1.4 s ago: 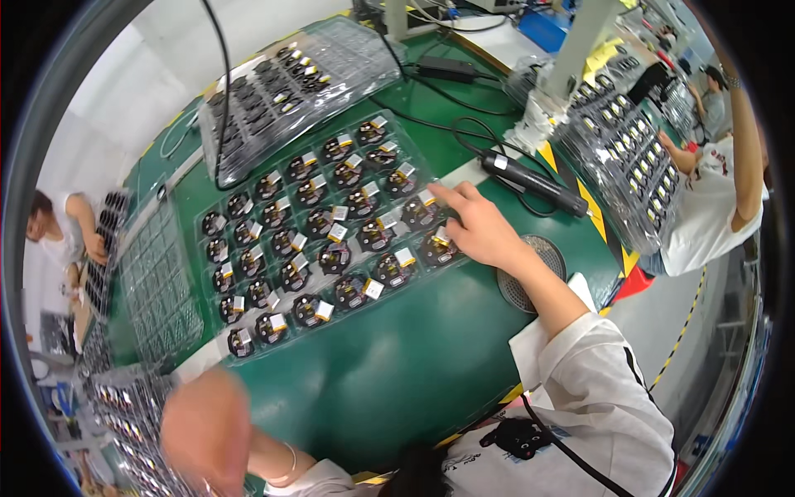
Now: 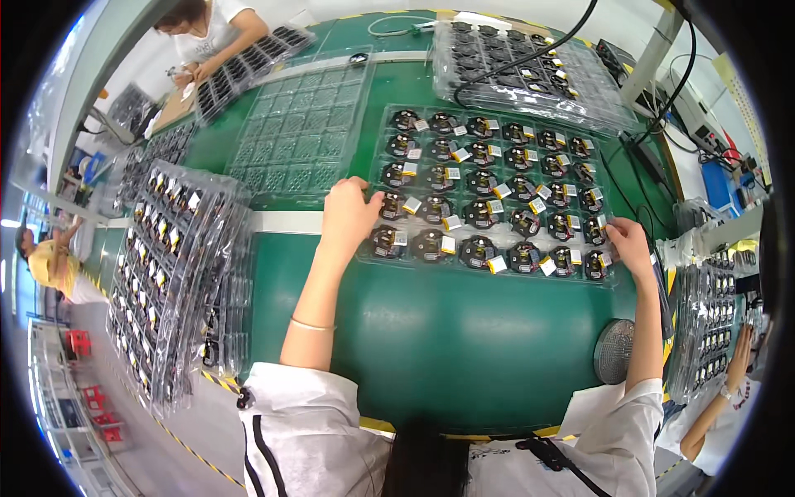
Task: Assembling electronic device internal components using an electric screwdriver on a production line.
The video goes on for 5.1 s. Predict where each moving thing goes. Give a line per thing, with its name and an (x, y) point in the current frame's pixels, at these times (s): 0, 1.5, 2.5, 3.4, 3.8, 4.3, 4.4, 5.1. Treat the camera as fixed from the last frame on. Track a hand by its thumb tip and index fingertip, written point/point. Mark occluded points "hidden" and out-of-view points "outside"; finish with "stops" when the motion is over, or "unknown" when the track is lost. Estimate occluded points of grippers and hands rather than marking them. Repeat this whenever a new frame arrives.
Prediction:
clear tray of round black components: (491, 193) (317, 109) (286, 100) (368, 62) (395, 27) (412, 27) (412, 27) (394, 36)
empty clear plastic tray: (301, 130) (301, 130) (301, 130) (301, 130) (301, 130) (376, 99) (378, 84) (473, 48)
left hand: (378, 195)/(363, 189) (223, 104)/(222, 103) (333, 116)/(329, 102) (378, 104)/(377, 89) (406, 82)/(403, 64) (411, 78)/(410, 60) (408, 79)/(406, 61) (402, 86)/(398, 68)
right hand: (608, 228)/(607, 223) (391, 129)/(400, 131) (341, 131)/(348, 120) (551, 66)/(551, 59) (437, 90)/(453, 108) (442, 53)/(439, 70) (447, 36)/(446, 50) (547, 13)/(543, 19)

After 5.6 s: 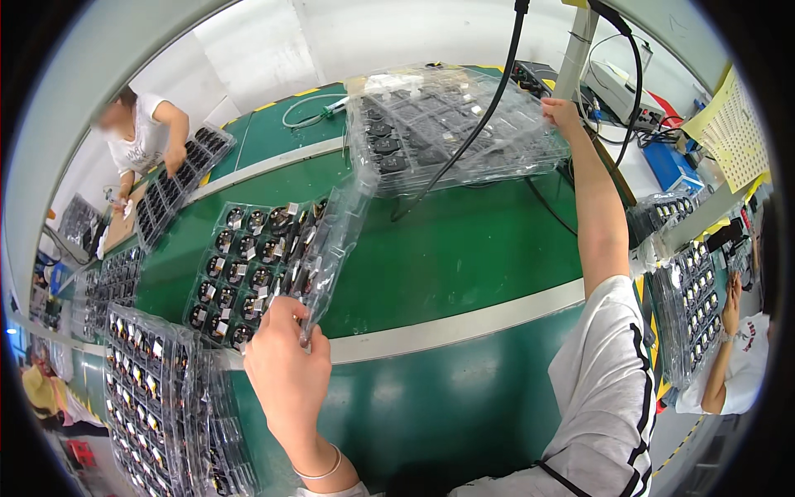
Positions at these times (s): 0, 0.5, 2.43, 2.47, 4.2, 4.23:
clear tray of round black components: (276, 265) (302, 275) (230, 408) (227, 411) outside outside
empty clear plastic tray: (453, 124) (488, 145) (109, 350) stops
clear tray of round black components: (149, 400) (149, 400) (149, 400) (149, 400) (150, 459) (150, 460)
left hand: (309, 332)/(297, 318) (359, 339)/(349, 328) (331, 464)/(329, 460) (327, 468)/(323, 464) unknown
right hand: (539, 103)/(537, 99) (568, 113)/(567, 108) (344, 421)/(364, 374) (338, 421)/(360, 373) outside/(139, 495) outside

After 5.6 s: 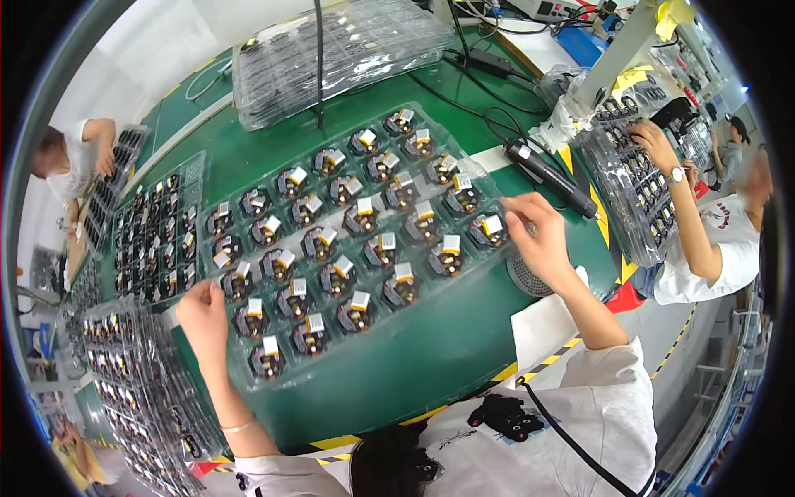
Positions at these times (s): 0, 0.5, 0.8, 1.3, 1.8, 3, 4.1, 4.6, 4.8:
clear tray of round black components: (348, 236) (347, 191) (342, 196) stops
left hand: (211, 285)/(209, 284) (224, 231)/(222, 228) (215, 243)/(217, 235) (218, 243)/(220, 235) (219, 239)/(222, 231) (222, 241)/(225, 234) (237, 225)/(235, 215) (223, 233)/(224, 225) (222, 237)/(222, 229)
right hand: (511, 214)/(504, 200) (490, 189)/(494, 173) (460, 213)/(456, 183) (429, 228)/(418, 200) (385, 242)/(373, 214) (359, 181)/(344, 154) (357, 302)/(328, 272) (313, 352)/(292, 312) (355, 352)/(336, 311)

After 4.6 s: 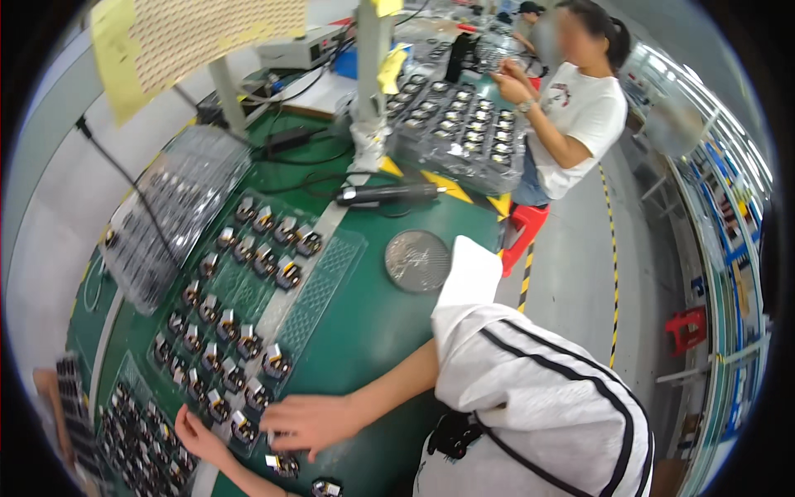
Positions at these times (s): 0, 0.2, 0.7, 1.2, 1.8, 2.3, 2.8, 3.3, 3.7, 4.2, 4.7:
round black component with battery: (327, 488) (327, 488) (327, 488) (327, 488) (327, 488) (327, 488) (327, 488) (327, 488) (327, 488) (327, 488) outside
round black component with battery: (283, 465) (283, 465) (283, 465) (283, 465) (283, 465) (283, 465) (283, 465) (283, 465) (283, 465) (283, 465) outside
round black component with battery: hidden (297, 450) (297, 450) (297, 450) (297, 450) (297, 450) (297, 450) (297, 450) (297, 450) (297, 450) outside
round black component with battery: hidden (298, 418) (307, 424) (307, 424) (307, 424) (307, 424) (307, 424) (307, 424) (307, 424) (316, 427) (287, 491)
round black component with battery: hidden (319, 402) (326, 405) (326, 405) (326, 405) (326, 405) (326, 405) (326, 405) (326, 405) (336, 411) (307, 482)
round black component with battery: hidden hidden (372, 413) (372, 413) (372, 413) (372, 413) (372, 413) (372, 413) (372, 413) (377, 432) outside
stack of round black components: hidden hidden (283, 236) (278, 233) (247, 216) (236, 220) (216, 238) (197, 275) (307, 389) (369, 382) (326, 469)
left hand: (186, 414)/(183, 407) (188, 417)/(183, 410) (189, 418)/(184, 411) (192, 423)/(187, 416) (192, 424)/(188, 417) (199, 431)/(195, 424) (196, 429)/(192, 421) (197, 430)/(193, 423) (201, 452)/(195, 444) (375, 430)/(329, 417) outside/(306, 489)
right hand: (321, 461)/(281, 443) (350, 438)/(309, 420) (303, 251)/(276, 229) (293, 239)/(260, 219) (267, 236)/(247, 221) (248, 228)/(228, 215) (226, 253)/(209, 234) (208, 285)/(185, 264) (315, 394)/(279, 384) (374, 396)/(350, 376) (342, 471)/(311, 456)

